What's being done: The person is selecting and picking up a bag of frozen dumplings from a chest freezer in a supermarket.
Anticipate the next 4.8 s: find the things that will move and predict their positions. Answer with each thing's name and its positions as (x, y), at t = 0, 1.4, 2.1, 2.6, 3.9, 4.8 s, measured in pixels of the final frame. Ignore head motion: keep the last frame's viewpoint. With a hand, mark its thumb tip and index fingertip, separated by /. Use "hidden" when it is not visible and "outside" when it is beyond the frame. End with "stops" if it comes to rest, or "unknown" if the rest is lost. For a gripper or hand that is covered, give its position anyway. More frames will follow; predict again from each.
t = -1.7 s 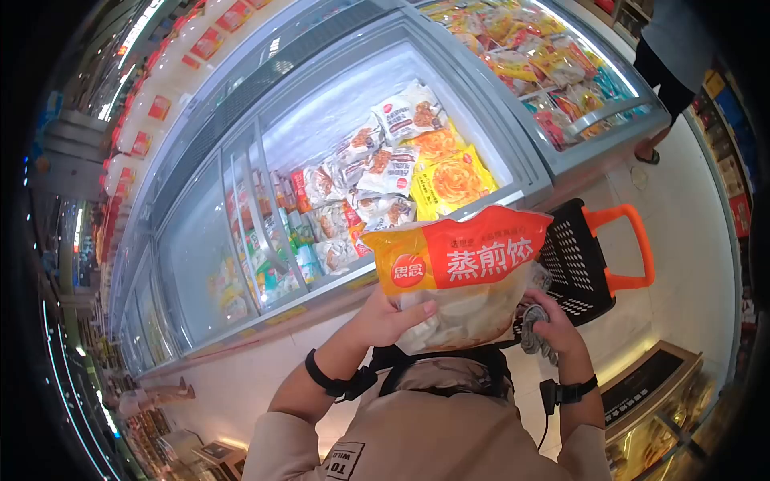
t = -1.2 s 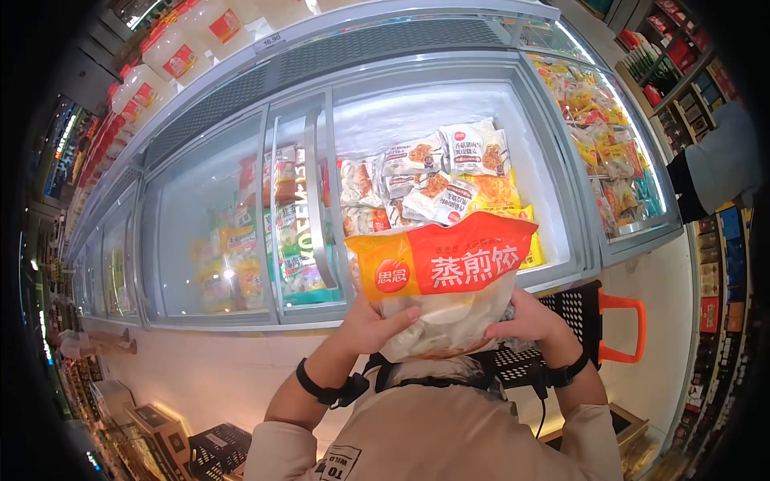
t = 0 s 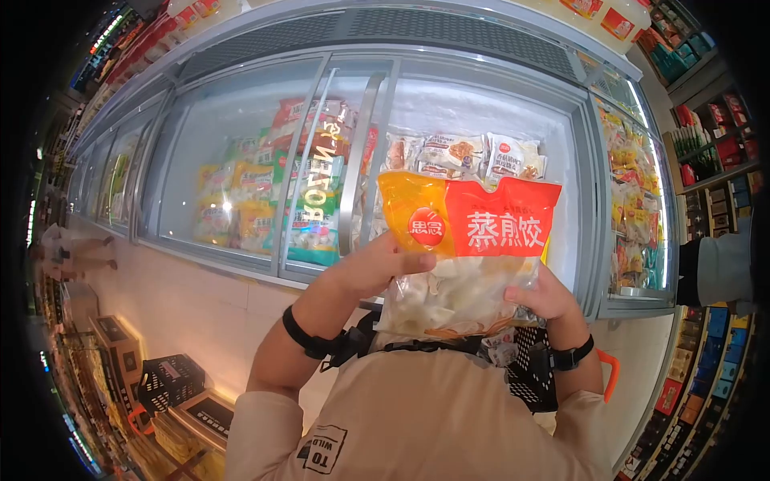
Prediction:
red and yellow bag of frozen dumplings: (464, 253) (498, 223) (502, 199) (493, 195) (480, 191) (469, 230)
gray cloth: (525, 315) (563, 201) (491, 193) (468, 226) (482, 279) (536, 294)
left hand: (438, 262)/(450, 232) (465, 190)/(486, 187) (462, 174)/(488, 176) (447, 161)/(481, 165) (417, 151)/(453, 143) (389, 195)/(432, 180)
right hand: (505, 292)/(496, 253) (554, 221)/(568, 195) (500, 233)/(488, 206) (482, 265)/(462, 243) (481, 302)/(473, 299) (534, 284)/(508, 251)

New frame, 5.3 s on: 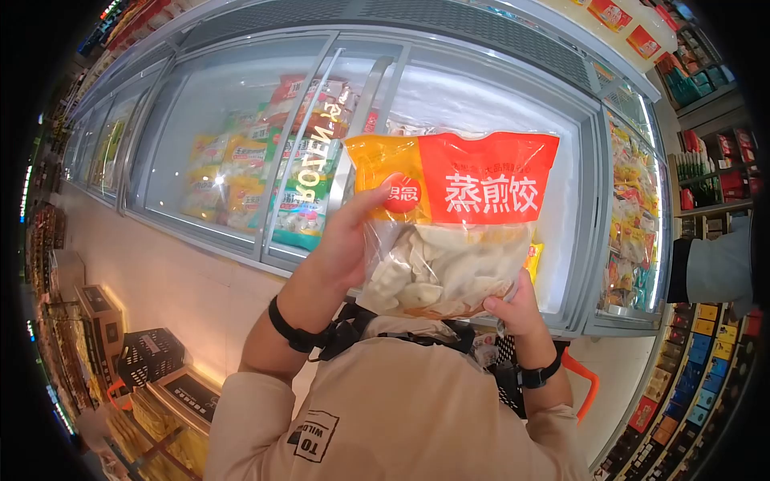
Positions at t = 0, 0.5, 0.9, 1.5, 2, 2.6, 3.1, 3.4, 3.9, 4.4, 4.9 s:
red and yellow bag of frozen dumplings: (446, 222) (464, 227) (459, 229) (447, 238) (424, 213) (427, 212) (437, 218) (443, 220) (440, 220) (441, 225) (443, 227)
gray cloth: (507, 301) hidden hidden hidden (502, 292) (502, 280) (491, 293) (499, 295) (497, 300) (500, 303) (499, 306)
left hand: (379, 184)/(414, 173) (412, 190)/(442, 180) (410, 200)/(442, 186) (397, 212)/(428, 197) (336, 168)/(386, 160) (346, 158)/(394, 153) (363, 163)/(407, 159) (376, 168)/(419, 167) (387, 199)/(417, 186) (380, 227)/(418, 195) (403, 240)/(426, 225)
right hand: (485, 300)/(487, 260) (487, 308)/(495, 271) (482, 308)/(487, 269) (472, 308)/(474, 273) (487, 293)/(493, 255) (509, 241)/(496, 216) (508, 239)/(497, 217) (520, 234)/(508, 216) (521, 234)/(508, 215) (525, 237)/(511, 219) (523, 238)/(509, 222)

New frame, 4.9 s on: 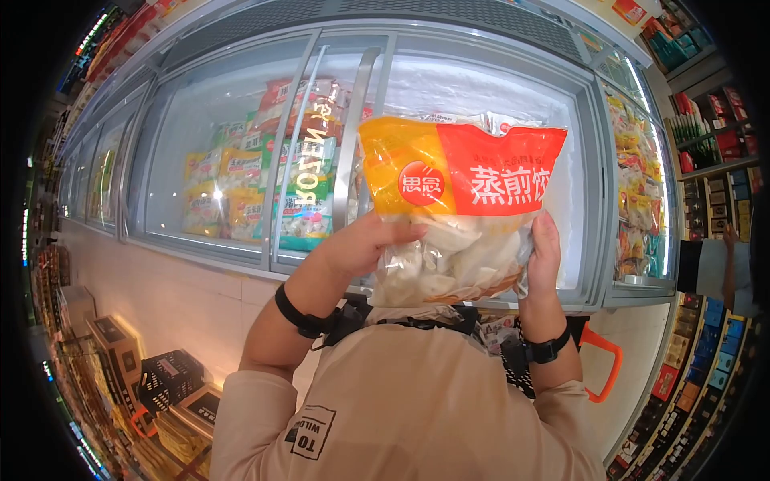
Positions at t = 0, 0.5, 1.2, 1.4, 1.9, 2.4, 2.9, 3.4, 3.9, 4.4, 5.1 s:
red and yellow bag of frozen dumplings: (458, 210) (455, 207) (449, 201) (448, 201) (449, 198) (441, 200) (437, 188) (435, 191) (432, 193) (434, 208) (427, 207)
gray cloth: (522, 285) (525, 280) (548, 221) (566, 222) (433, 263) (524, 240) (519, 276) (514, 285) (522, 268) (507, 276) (510, 270)
left hand: (420, 227)/(441, 209) (397, 179)/(434, 177) (382, 166)/(429, 164) (384, 163)/(430, 163) (384, 158)/(432, 156) (370, 164)/(409, 156) (350, 151)/(395, 140) (351, 152)/(394, 140) (347, 155)/(390, 143) (357, 170)/(399, 162) (350, 176)/(390, 164)
right hand: (538, 214)/(523, 198) (534, 214)/(522, 203) (559, 217)/(563, 194) (560, 228)/(583, 195) (436, 291)/(422, 283) (525, 256)/(529, 232) (518, 251)/(520, 228) (513, 249)/(506, 228) (523, 233)/(513, 214) (509, 214)/(487, 196) (505, 204)/(483, 205)

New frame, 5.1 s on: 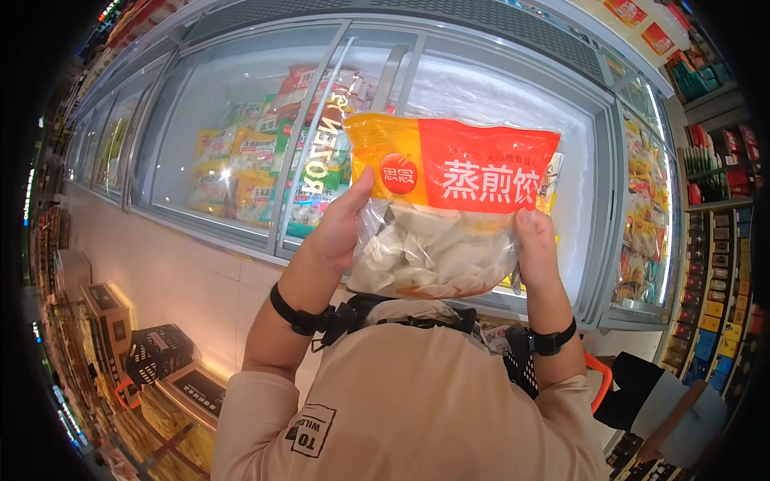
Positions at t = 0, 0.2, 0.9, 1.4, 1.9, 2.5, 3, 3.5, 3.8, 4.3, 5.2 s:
red and yellow bag of frozen dumplings: (443, 208) (443, 206) (445, 204) (450, 204) (458, 206) (463, 208) (463, 209) (471, 211) (474, 211) stops
gray cloth: (516, 279) (523, 276) (508, 281) (515, 284) (520, 291) (523, 297) (523, 298) (528, 299) stops
left hand: (371, 168)/(411, 162) (368, 165)/(407, 157) (370, 163)/(408, 156) (378, 161)/(423, 159) (392, 171)/(429, 165) (404, 180)/(429, 170) (402, 181)/(428, 172) (411, 177)/(436, 169) (410, 171)/(444, 171) (417, 186)/(447, 174) (439, 247)/(457, 189)
right hand: (518, 214)/(497, 212) (514, 225)/(494, 213) (518, 212)/(491, 203) (535, 208)/(506, 211) (546, 214)/(517, 213) (553, 222)/(523, 219) (554, 222)/(523, 221) (562, 223)/(528, 213) (563, 224)/(532, 207) stops

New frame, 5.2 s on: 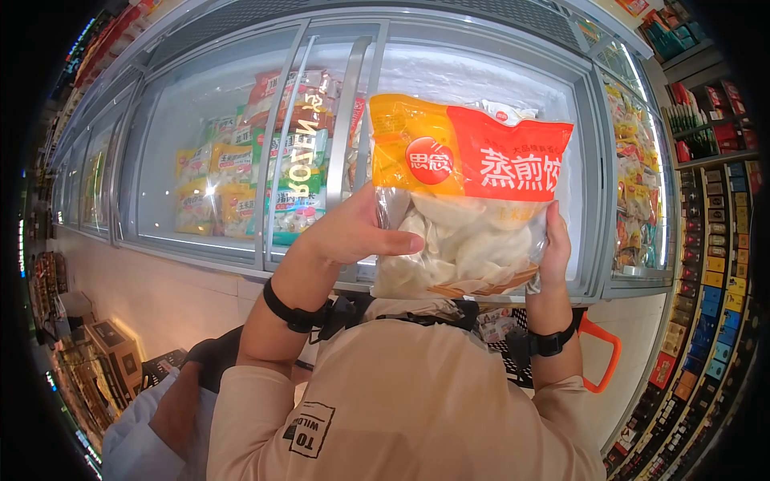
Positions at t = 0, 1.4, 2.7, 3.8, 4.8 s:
left hand: (425, 246)/(437, 180) (418, 244)/(438, 184) (416, 235)/(438, 187) (427, 251)/(452, 201) (425, 245)/(448, 194)
right hand: (554, 202)/(522, 184) (523, 221)/(508, 205) (534, 205)/(514, 195) stops

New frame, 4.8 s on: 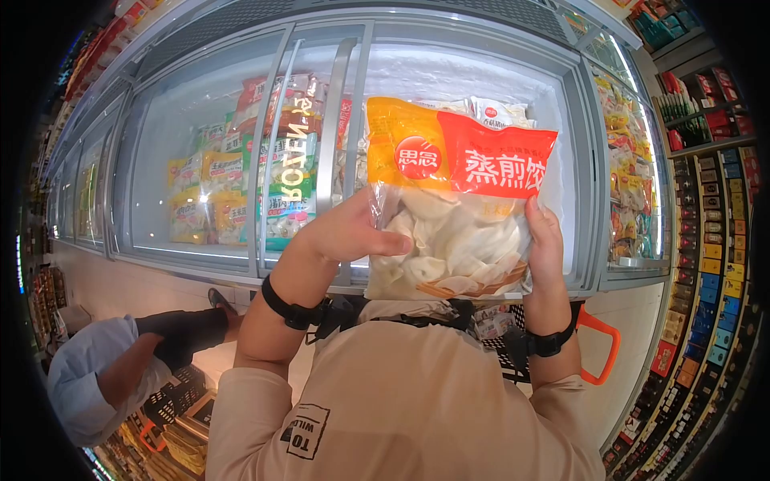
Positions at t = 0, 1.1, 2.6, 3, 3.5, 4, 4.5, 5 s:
red and yellow bag of frozen dumplings: (454, 202) (453, 200) (562, 315) (569, 342) (550, 321) (492, 244) (468, 227) (500, 249)
gray cloth: (527, 283) (524, 282) (567, 386) (567, 403) (550, 397) (510, 350) (496, 335) (522, 350)
left hand: (415, 247)/(437, 195) (411, 245)/(433, 200) (530, 336)/(550, 302) (554, 342)/(566, 323) (536, 277)/(549, 283) (450, 179)/(477, 197) (418, 163)/(454, 180) (444, 190)/(479, 201)
right hand: (531, 198)/(506, 190) (528, 200)/(505, 190) (603, 329)/(590, 316) (604, 352)/(593, 340) (588, 343)/(578, 328) (537, 296)/(524, 280) (515, 281)/(504, 267) (548, 298)/(533, 281)

